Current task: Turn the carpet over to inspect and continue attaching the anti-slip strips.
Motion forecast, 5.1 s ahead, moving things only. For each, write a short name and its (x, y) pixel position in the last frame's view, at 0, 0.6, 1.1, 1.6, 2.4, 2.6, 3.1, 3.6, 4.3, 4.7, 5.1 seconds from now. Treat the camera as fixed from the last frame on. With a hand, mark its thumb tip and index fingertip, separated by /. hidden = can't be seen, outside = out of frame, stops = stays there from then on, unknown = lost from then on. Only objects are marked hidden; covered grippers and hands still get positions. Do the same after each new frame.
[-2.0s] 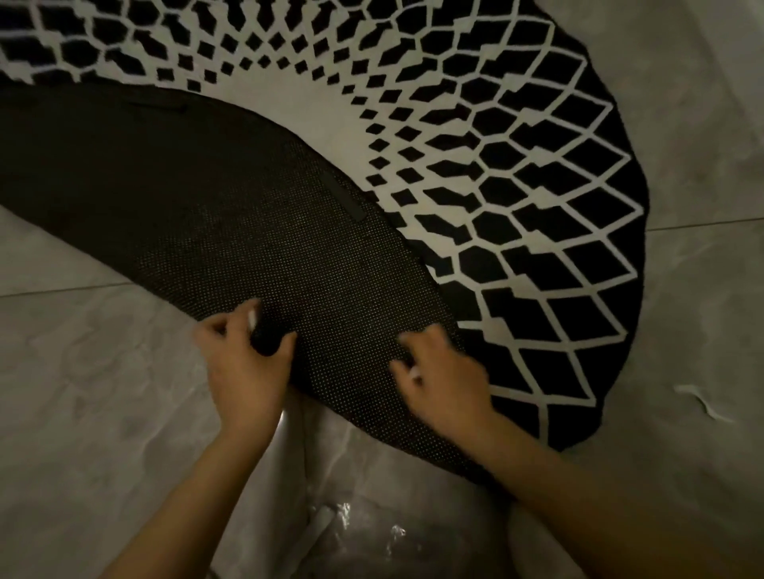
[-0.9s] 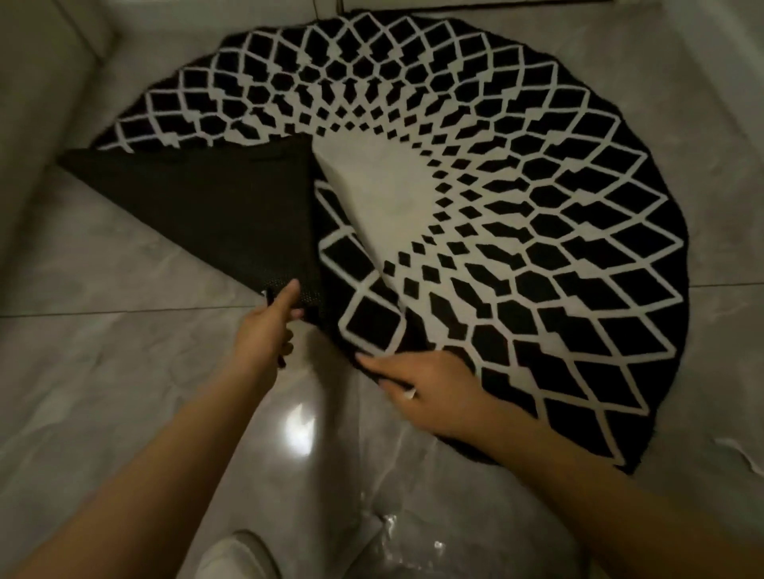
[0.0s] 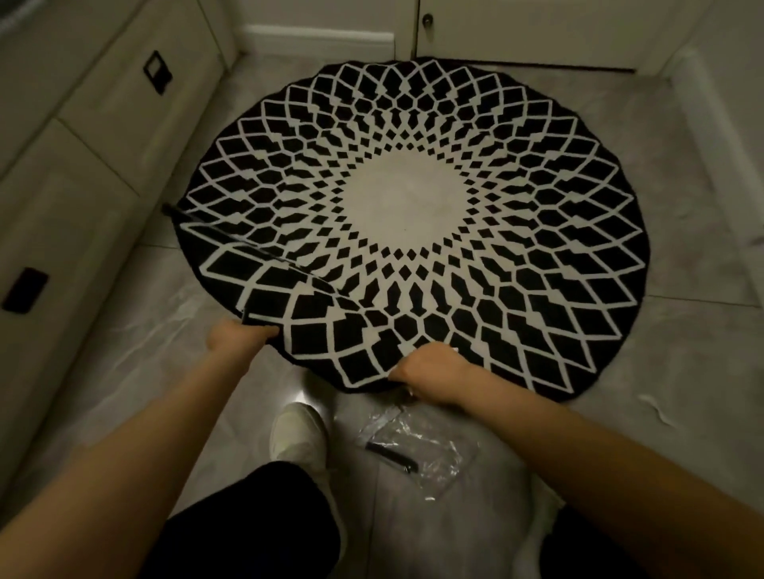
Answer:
round black-and-white patterned carpet: (406, 209) (411, 212) (407, 214) (397, 210) (385, 212) (386, 214) (394, 223) (380, 236) (379, 239) (387, 232) (387, 232)
black anti-slip strip: (248, 318) (389, 377) (365, 355) (320, 349) (354, 328) (379, 352) (355, 341) (357, 334) (359, 323) (351, 293) (320, 293)
crumpled white backing paper: hidden hidden hidden hidden hidden (484, 314) hidden hidden (479, 343) (445, 309) (409, 260)
left hand: (276, 326)/(259, 331) (395, 379)/(398, 363) (376, 358)/(378, 351) (333, 352)/(336, 349) (363, 337)/(358, 317) (377, 383)/(375, 349) (332, 365)/(343, 350) (263, 333)/(258, 328) (382, 344)/(355, 305) (351, 287)/(348, 290) (315, 277)/(327, 270)
right hand: (398, 389)/(392, 383) (405, 373)/(405, 364) (574, 350)/(609, 365) (505, 229)/(509, 226) (471, 269)/(476, 281) (474, 264)/(478, 276) (470, 309)/(476, 324) (400, 346)/(414, 367) (461, 334)/(473, 305) (432, 305)/(446, 290) (388, 254)/(386, 262)

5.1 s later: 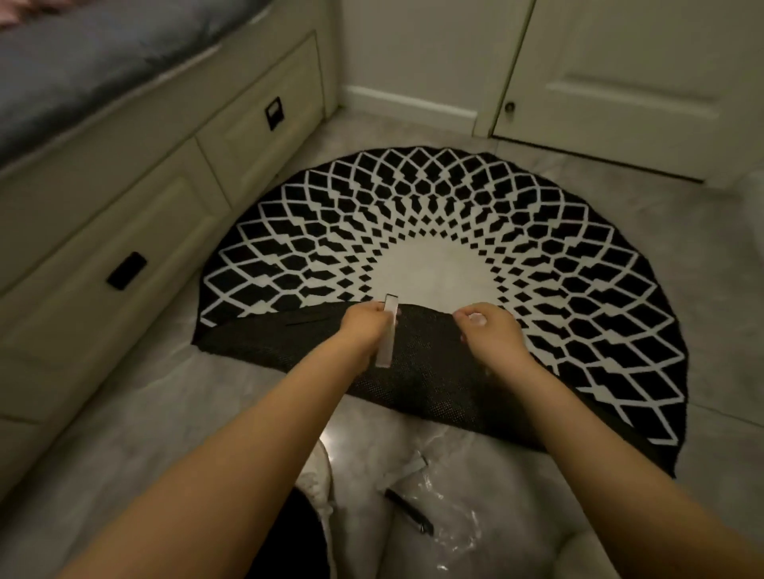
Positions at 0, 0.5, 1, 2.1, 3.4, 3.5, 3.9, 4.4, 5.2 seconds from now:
black anti-slip strip: (388, 331) (427, 379) (506, 399) (459, 316) hidden hidden hidden hidden outside
crumpled white backing paper: (476, 319) (563, 342) (615, 330) (637, 426) hidden hidden hidden hidden hidden
left hand: (388, 316)/(397, 311) (426, 359)/(424, 342) (511, 362)/(521, 343) (400, 294)/(415, 305) unknown
right hand: (458, 309)/(453, 315) (513, 324)/(490, 339) (530, 323)/(529, 297) (587, 324)/(566, 334) unknown

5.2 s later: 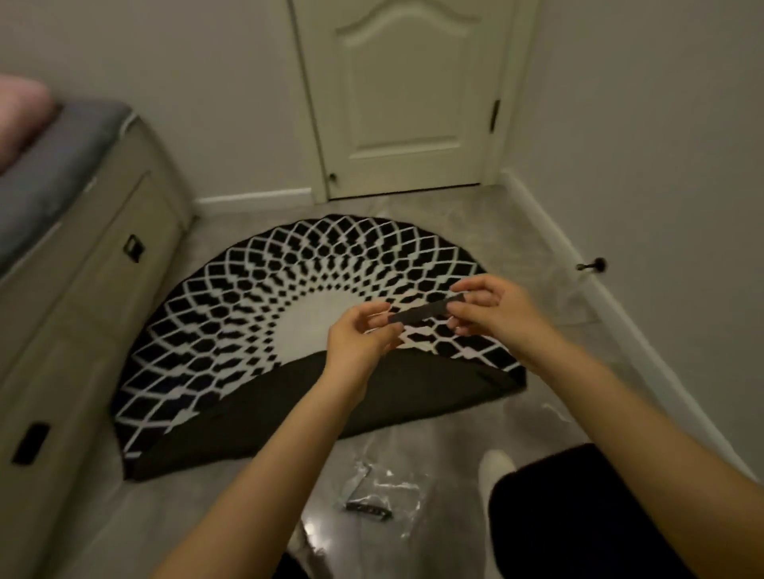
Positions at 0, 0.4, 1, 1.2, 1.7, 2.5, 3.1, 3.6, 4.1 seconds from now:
clear plastic bag: (382, 499) (382, 499) (382, 499) (382, 499) (382, 499) (382, 499) (382, 499) (382, 499) (373, 442)
black anti-slip strip: (425, 310) (311, 329) (299, 362) (298, 365) (312, 363) stops
bunch of black anti-slip strips: (368, 509) (368, 509) (368, 509) (368, 509) (368, 509) (368, 509) (368, 509) (368, 509) (367, 464)
left hand: (398, 325)/(390, 306) (293, 335)/(294, 330) (283, 366)/(279, 362) (286, 377)/(283, 369) (308, 388)/(306, 376) (314, 381)/(306, 375) (345, 386)/(349, 391) (378, 459)/(375, 439) (349, 451)/(348, 447)
right hand: (449, 310)/(449, 295) (330, 321)/(324, 320) (312, 356)/(316, 354) (314, 359)/(317, 358) (324, 358)/(328, 356) (330, 378)/(330, 366) (360, 380)/(362, 378) (396, 469)/(406, 464) (399, 411)/(398, 405)

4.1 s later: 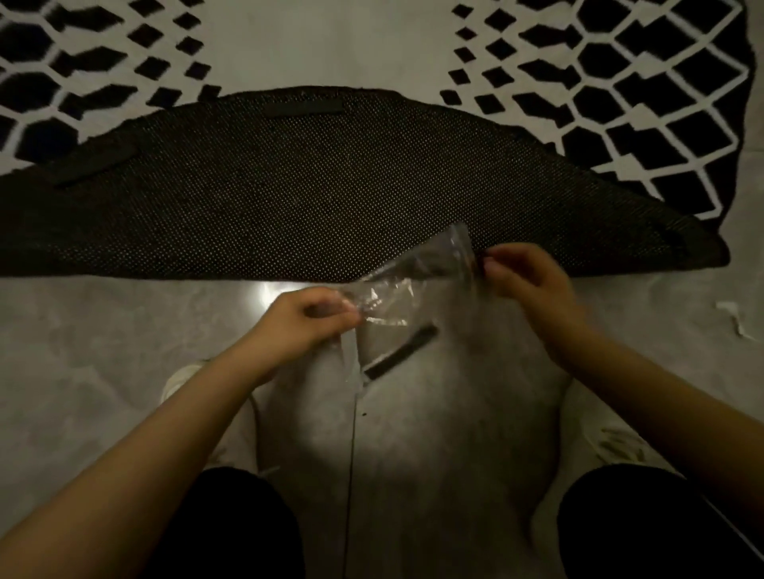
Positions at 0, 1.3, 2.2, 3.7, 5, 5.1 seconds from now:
clear plastic bag: (400, 298) (375, 266) (379, 247) (369, 193) (364, 156) (393, 134)
bunch of black anti-slip strips: (392, 356) (355, 292) (345, 271) (322, 188) (471, 82) (522, 20)
left hand: (358, 321)/(357, 312) (322, 225)/(331, 222) (329, 221)/(334, 205) (303, 151)/(328, 143) (236, 122)/(263, 136) (263, 78)/(278, 101)
right hand: (482, 269)/(483, 256) (408, 268)/(392, 275) (443, 201)/(420, 198) (367, 198)/(343, 154) (496, 116)/(503, 91) (548, 68)/(562, 39)

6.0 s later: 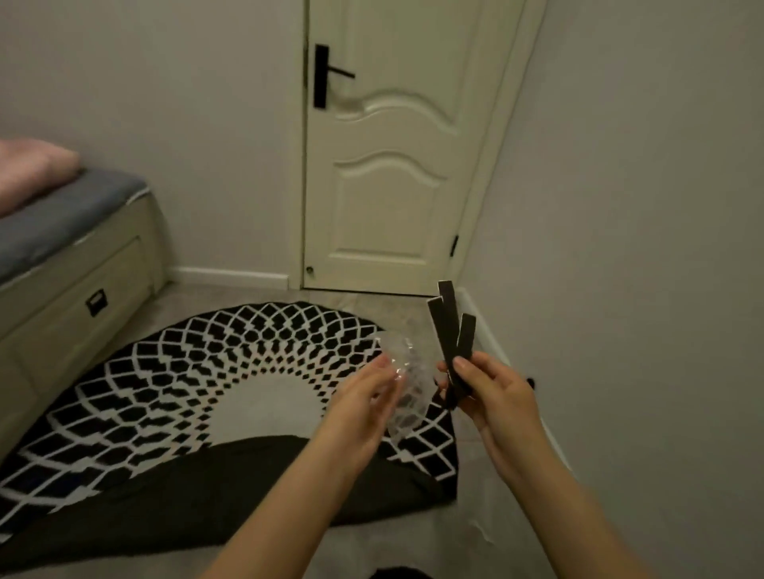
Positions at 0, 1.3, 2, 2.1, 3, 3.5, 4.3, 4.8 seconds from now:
bunch of black anti-slip strips: (451, 338) hidden (558, 437) (478, 403) (216, 403) (226, 415) stops
black anti-slip strip: (463, 346) hidden (581, 468) (503, 428) (306, 362) (280, 404) (282, 386) (289, 389)
left hand: (396, 370)/(397, 356) outside (580, 418)/(614, 431) (494, 386)/(521, 390) (245, 380)/(253, 382) (261, 391)/(266, 399) (255, 396)/(262, 394) (258, 401)/(265, 396)

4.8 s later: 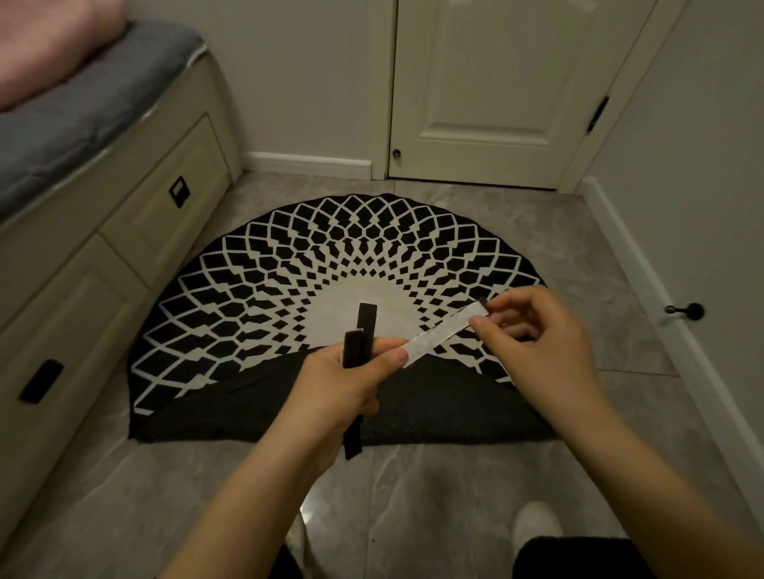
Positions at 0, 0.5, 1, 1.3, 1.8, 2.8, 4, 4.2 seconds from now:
bunch of black anti-slip strips: (358, 372) (363, 377) (365, 375) (364, 383) (318, 352) (338, 352) (304, 336) (301, 356)
black anti-slip strip: (444, 333) (446, 337) (449, 389) (425, 363) (383, 334) (423, 360) (398, 319) (396, 323)
left hand: (400, 348)/(410, 343) (410, 358)/(417, 348) (405, 339)/(419, 355) (418, 350)/(422, 378) (339, 330)/(351, 349) (366, 333)/(377, 341) (326, 317)/(337, 328) (318, 347)/(323, 354)
right hand: (470, 315)/(487, 303) (472, 313)/(485, 306) (453, 342)/(446, 339) (429, 357)/(431, 364) (493, 313)/(479, 313) (461, 305)/(433, 351) (421, 311)/(425, 310) (413, 313)/(414, 313)

